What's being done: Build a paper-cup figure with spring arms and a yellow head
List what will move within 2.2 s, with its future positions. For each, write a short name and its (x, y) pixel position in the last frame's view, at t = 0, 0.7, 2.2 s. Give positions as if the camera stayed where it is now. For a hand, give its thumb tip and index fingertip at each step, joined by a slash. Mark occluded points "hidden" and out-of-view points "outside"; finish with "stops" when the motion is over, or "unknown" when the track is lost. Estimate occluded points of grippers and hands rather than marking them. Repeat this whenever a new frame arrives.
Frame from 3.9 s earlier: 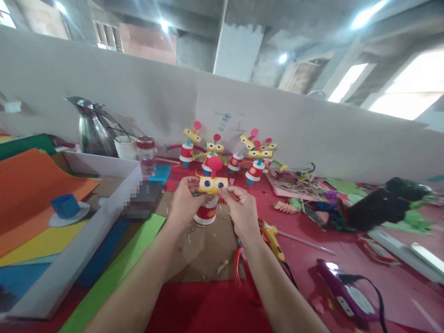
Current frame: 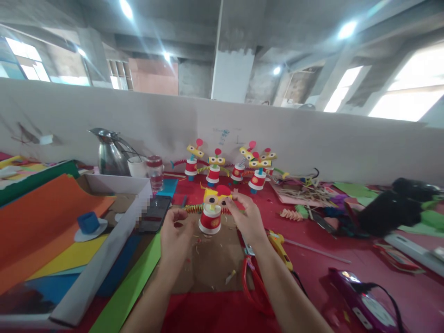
left hand: (192, 219)/(187, 216) (204, 229)/(200, 222) (219, 227)/(205, 213)
right hand: (226, 198)/(224, 198) (219, 215)/(218, 215) (221, 202)/(221, 212)

